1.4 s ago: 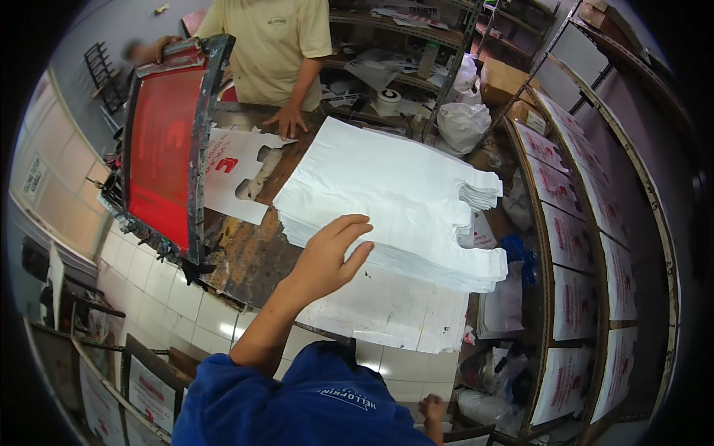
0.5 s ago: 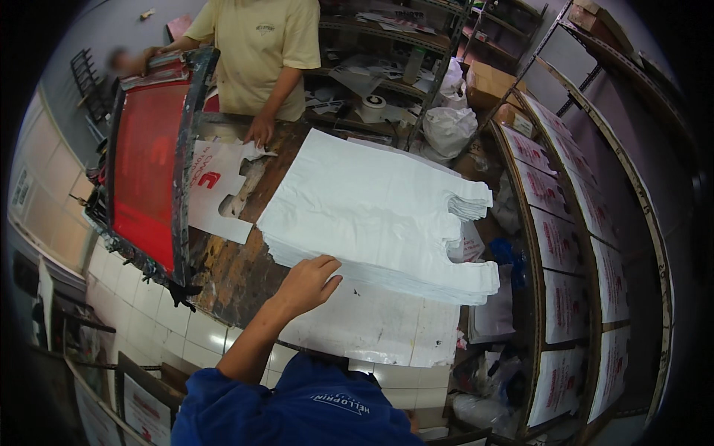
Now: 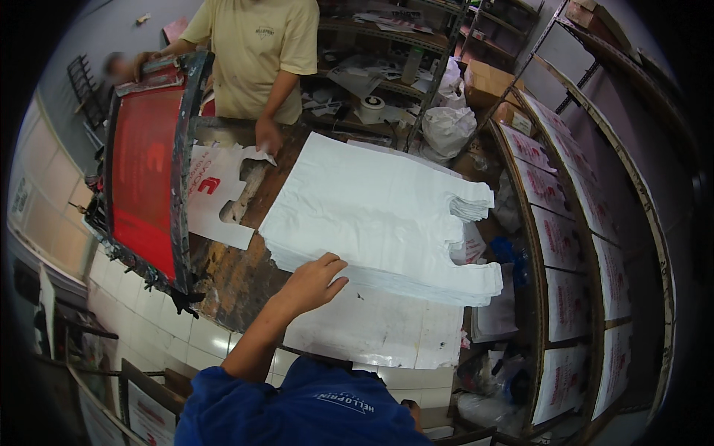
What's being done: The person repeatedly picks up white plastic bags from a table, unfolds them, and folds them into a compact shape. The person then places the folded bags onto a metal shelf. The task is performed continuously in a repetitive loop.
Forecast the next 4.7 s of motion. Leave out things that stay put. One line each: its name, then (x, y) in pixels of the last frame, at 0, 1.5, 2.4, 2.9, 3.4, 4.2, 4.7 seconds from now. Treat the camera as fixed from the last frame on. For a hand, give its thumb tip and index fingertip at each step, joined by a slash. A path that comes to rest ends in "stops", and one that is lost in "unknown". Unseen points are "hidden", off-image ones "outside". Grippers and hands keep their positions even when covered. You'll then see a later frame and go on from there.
white plastic bag with red print: (214, 190) (214, 190) (258, 142) (360, 156) (555, 301) outside outside
left hand: (344, 280)/(343, 266) (340, 273)/(339, 262) (309, 128)/(306, 102) (485, 110)/(495, 84) (644, 277)/(652, 256) unknown
right hand: (402, 402)/(401, 402) (399, 406)/(397, 406) (399, 414)/(400, 414) (423, 397)/(420, 395) (529, 382)/(553, 361) outside outside

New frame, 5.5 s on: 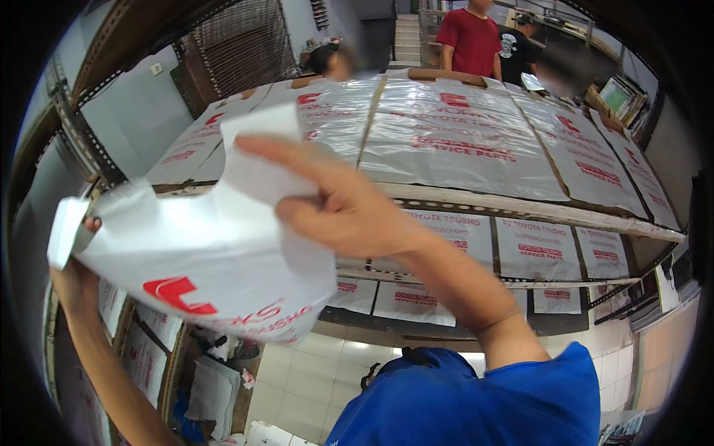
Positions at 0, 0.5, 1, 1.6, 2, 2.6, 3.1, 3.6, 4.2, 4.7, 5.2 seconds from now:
white plastic bag with red print: (212, 268) (443, 161) (445, 144) (445, 160) (440, 152) (453, 131) stops
left hand: (65, 230)/(76, 206) (278, 13)/(281, 17) (377, 30)/(377, 38) (386, 60)/(386, 60) (381, 54)/(374, 52) (441, 197)/(427, 172) (440, 210)/(413, 178) unknown
right hand: (289, 206)/(248, 150) (524, 52)/(508, 18) (509, 71)/(501, 46) (493, 85)/(487, 65) (483, 80)/(482, 64) (478, 53)/(476, 37) (406, 27)/(386, 10) (295, 424)/(276, 424) (383, 358)/(378, 354) (358, 423)/(340, 422) (323, 360)/(290, 355)

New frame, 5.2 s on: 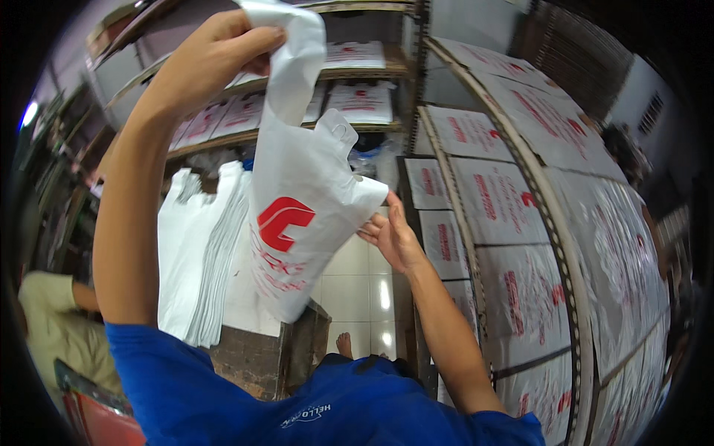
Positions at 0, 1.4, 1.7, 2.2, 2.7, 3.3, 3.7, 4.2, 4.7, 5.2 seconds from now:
white plastic bag with red print: (296, 217) hidden hidden (617, 406) (616, 404) (614, 417) stops

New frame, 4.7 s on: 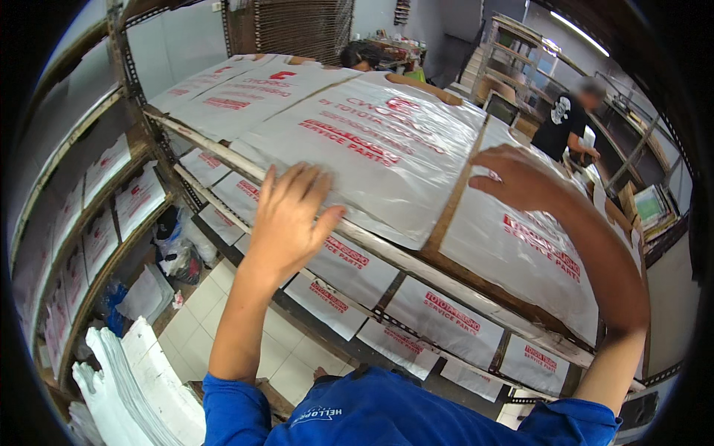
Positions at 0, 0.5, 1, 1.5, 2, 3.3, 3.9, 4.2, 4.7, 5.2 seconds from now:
left hand: (340, 215)/(323, 179) (336, 223)/(323, 184) (286, 258)/(282, 231) (287, 354)/(286, 352) (239, 355)/(237, 350) (209, 399)/(193, 405) (208, 399)/(194, 405) (205, 402)/(197, 410) (208, 426)/(206, 428) (218, 442)/(216, 442)
right hand: (478, 182)/(477, 164) (478, 170)/(480, 155) (359, 99)/(361, 75) (139, 330)/(137, 313) (315, 339)/(317, 342) (255, 318)/(256, 318) (257, 318)/(259, 318) (247, 327)/(250, 325) (248, 324)/(252, 323) (253, 317)/(256, 313)

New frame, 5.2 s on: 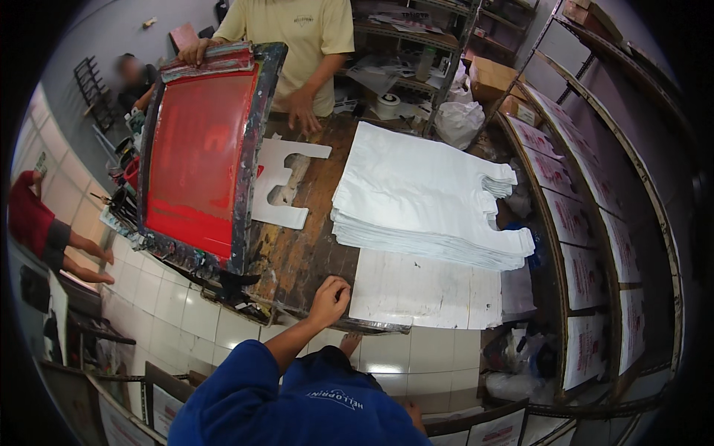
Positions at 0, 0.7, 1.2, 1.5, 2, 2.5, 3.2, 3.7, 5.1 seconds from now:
white plastic bag with red print: (271, 178) (271, 178) (271, 178) (271, 178) (371, 154) (412, 207) (451, 397) outside hidden
left hand: (345, 291)/(346, 288) (345, 290)/(346, 287) (321, 237)/(322, 228) (362, 146)/(347, 114) (418, 167)/(417, 166) (481, 194)/(494, 190) (554, 393)/(572, 383) outside unknown
right hand: (404, 402)/(405, 403) (401, 404)/(403, 404) (399, 400)/(400, 402) (399, 387)/(398, 388) (375, 409)/(373, 410) (417, 339)/(422, 332) outside unknown

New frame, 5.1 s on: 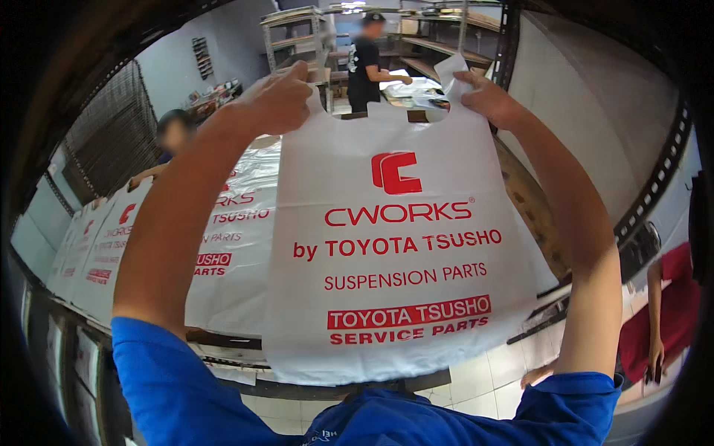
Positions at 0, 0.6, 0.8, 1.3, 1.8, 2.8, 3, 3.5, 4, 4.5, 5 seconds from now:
white plastic bag with red print: (396, 234) (408, 247) (408, 247) (178, 357) stops
left hand: (294, 103)/(294, 97) (319, 148)/(321, 144) (322, 148)/(325, 143) (228, 155)/(238, 132) outside unknown
right hand: (468, 95)/(457, 69) (452, 133)/(442, 112) (453, 134)/(445, 113) (453, 104)/(449, 87) (72, 326)/(53, 312) (241, 399)/(242, 398) (241, 384)/(245, 381) (236, 390)/(240, 386) outside outside (155, 420)/(141, 405)

